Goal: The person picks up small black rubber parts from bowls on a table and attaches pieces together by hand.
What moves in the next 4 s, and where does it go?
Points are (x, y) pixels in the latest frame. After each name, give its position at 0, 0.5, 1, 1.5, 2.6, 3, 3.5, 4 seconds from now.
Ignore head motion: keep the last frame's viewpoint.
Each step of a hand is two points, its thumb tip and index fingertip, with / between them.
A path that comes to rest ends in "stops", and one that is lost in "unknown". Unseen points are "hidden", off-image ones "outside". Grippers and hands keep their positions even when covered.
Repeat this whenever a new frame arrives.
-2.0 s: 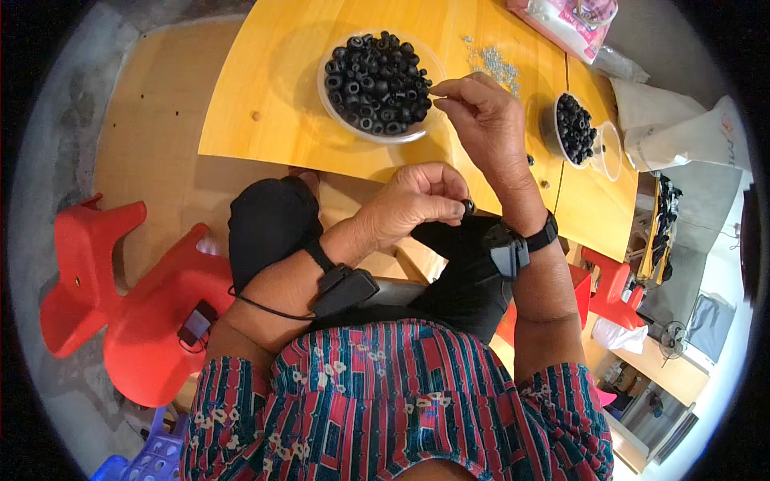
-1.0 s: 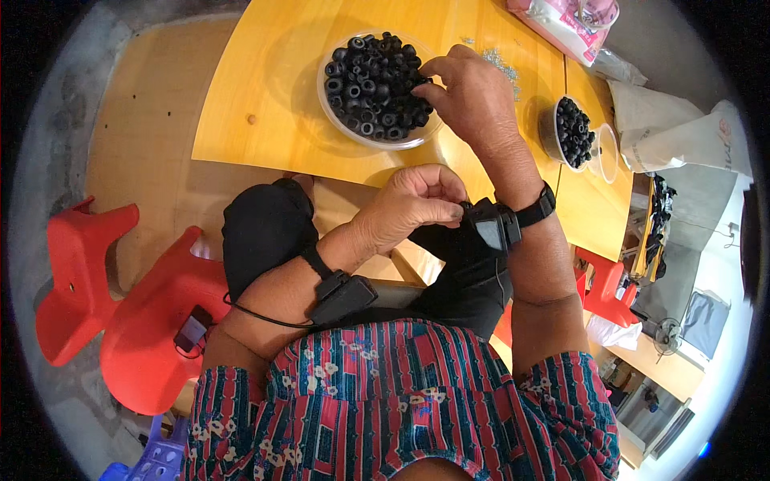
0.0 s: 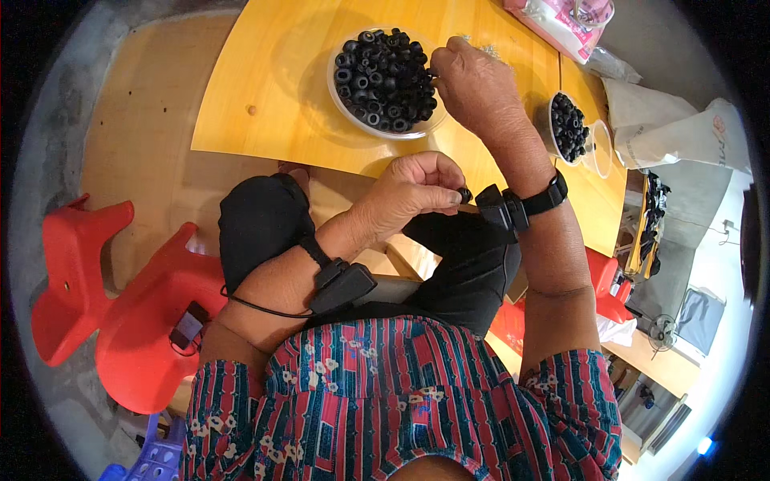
black round hollow shell: (463, 195) (469, 192) (469, 183) (464, 167) (465, 173) (460, 171) (464, 175) (466, 177)
small black plunger insert: (433, 75) (435, 76) (472, 76) (495, 163) (485, 176) (478, 175) (480, 175) hidden
left hand: (458, 196)/(456, 183) (462, 193)/(465, 180) (461, 184)/(463, 171) (455, 170)/(458, 153) (455, 173)/(462, 160) (452, 171)/(458, 158) (456, 174)/(465, 162) (458, 176)/(466, 164)
right hand: (440, 74)/(446, 68) (442, 72)/(441, 65) (470, 80)/(464, 67) (500, 169)/(499, 152) (488, 183)/(489, 167) stops

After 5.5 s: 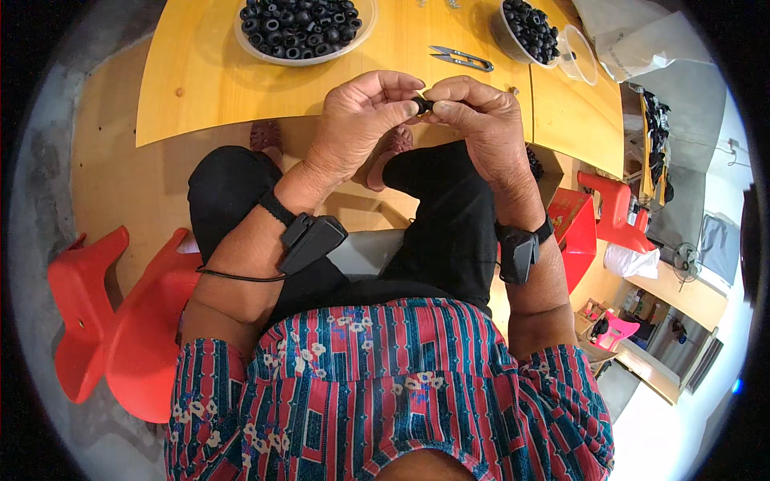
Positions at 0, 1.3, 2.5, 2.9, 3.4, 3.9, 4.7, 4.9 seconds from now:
black round hollow shell: (417, 106) (415, 103) (406, 102) (405, 98) (406, 94) (414, 101) stops
small black plunger insert: (428, 106) (420, 102) (411, 102) (410, 97) (410, 92) (414, 100) (411, 94) (410, 93)
left hand: (412, 105)/(419, 87) (404, 105)/(414, 80) (398, 107)/(407, 85) (397, 102)/(404, 81) (397, 99)/(405, 79) (422, 116)/(418, 77) (418, 118)/(418, 86) (411, 113)/(416, 87)
right hand: (436, 108)/(429, 96) (427, 96)/(408, 78) (424, 94)/(399, 114) (426, 85)/(400, 110) (424, 83)/(401, 103) (412, 113)/(417, 95) (414, 117)/(408, 101) (415, 113)/(412, 110)

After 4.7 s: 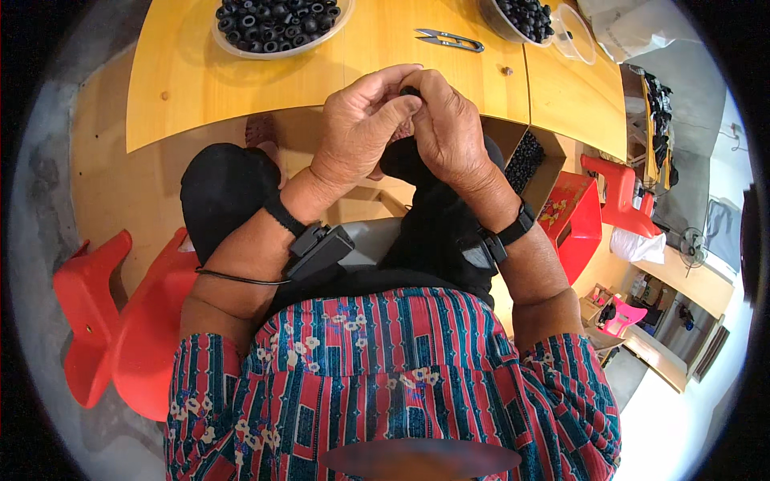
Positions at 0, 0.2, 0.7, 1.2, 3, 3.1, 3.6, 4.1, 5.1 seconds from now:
black round hollow shell: (410, 94) (410, 89) (405, 77) hidden hidden hidden hidden hidden hidden
black round hollow shell: hidden hidden hidden hidden hidden hidden (349, 23) (431, 31) (405, 77)
left hand: (420, 103)/(417, 70) (412, 98)/(415, 71) (398, 84)/(404, 74) (399, 88)/(405, 69) (440, 132)/(463, 105) (442, 133)/(464, 106) (443, 125)/(460, 103) (407, 58)/(422, 52) (404, 88)/(418, 72)
right hand: (415, 102)/(408, 86) (416, 98)/(413, 95) (437, 74)/(414, 82) (455, 55)/(451, 47) (377, 16)/(368, 2) (371, 22)/(364, 8) (363, 26)/(348, 14) (433, 47)/(422, 20) (419, 91)/(397, 53)

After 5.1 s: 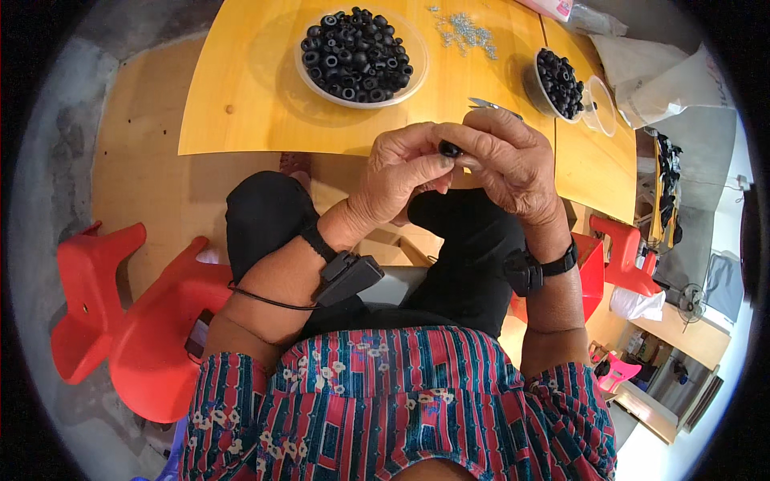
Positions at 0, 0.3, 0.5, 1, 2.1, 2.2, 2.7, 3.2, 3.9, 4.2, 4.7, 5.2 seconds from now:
black round hollow shell: (449, 148) (445, 153) (449, 130) (457, 142) (471, 155) (471, 153) (456, 151) (459, 156) (460, 147) (462, 137) (466, 149) (466, 148)
tiny metal spring: hidden hidden hidden hidden hidden hidden hidden (468, 77) (464, 76) (478, 78) (474, 94) (458, 107)
left hand: (446, 157)/(459, 144) (446, 164)/(455, 168) (451, 145)/(449, 140) (455, 153)/(460, 138) (471, 164)/(473, 160) (471, 162)/(472, 159) (453, 156)/(463, 151) (455, 163)/(464, 155) (457, 156)/(464, 147) (462, 146)/(463, 138) (466, 157)/(468, 149) (465, 156)/(468, 147)
right hand: (459, 163)/(448, 129) (448, 164)/(445, 136) (452, 134)/(451, 120) (466, 144)/(459, 151) (372, 23)/(369, 15) (372, 14)/(371, 7) (515, 53)/(499, 56) (479, 86)/(477, 77) (474, 83)/(470, 73) (479, 80)/(482, 79) (485, 103)/(486, 93) (466, 108)/(469, 101)

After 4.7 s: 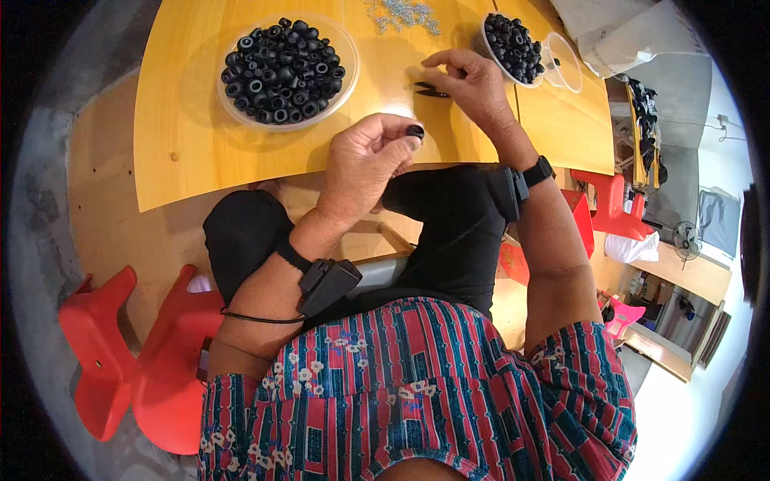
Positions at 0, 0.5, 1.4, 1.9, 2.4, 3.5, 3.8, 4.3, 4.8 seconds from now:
black round hollow shell: (414, 131) (414, 130) (408, 123) (411, 127) (409, 121) (405, 116) stops
tiny metal spring: (419, 69) (403, 85) (414, 122) (413, 121) (412, 120) (409, 115) stops
left hand: (415, 140)/(416, 130) (414, 139)/(416, 128) (409, 132)/(409, 125) (412, 138)/(413, 127) (409, 130)/(409, 121) (408, 126)/(405, 116) stops
right hand: (432, 76)/(431, 65) (412, 84)/(414, 77) (425, 120)/(430, 111) (417, 132)/(430, 119) (456, 97)/(443, 96) (441, 101)/(428, 95) (439, 106)/(428, 96) (420, 118)/(411, 96) (440, 102)/(429, 89)

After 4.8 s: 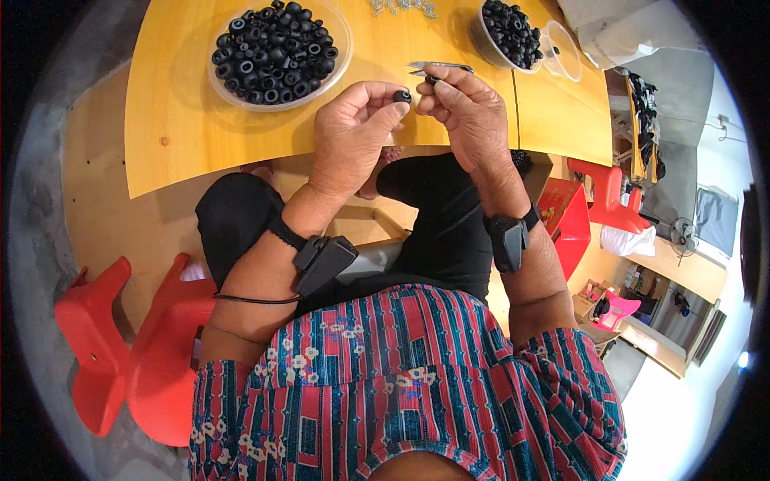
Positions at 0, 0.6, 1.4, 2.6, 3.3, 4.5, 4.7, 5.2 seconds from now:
small black plunger insert: (431, 81) (427, 89) (421, 92) stops
right hand: (438, 84)/(427, 72) (436, 91)/(429, 78) (429, 95)/(420, 84) (424, 96)/(416, 89) (427, 99)/(420, 86) stops

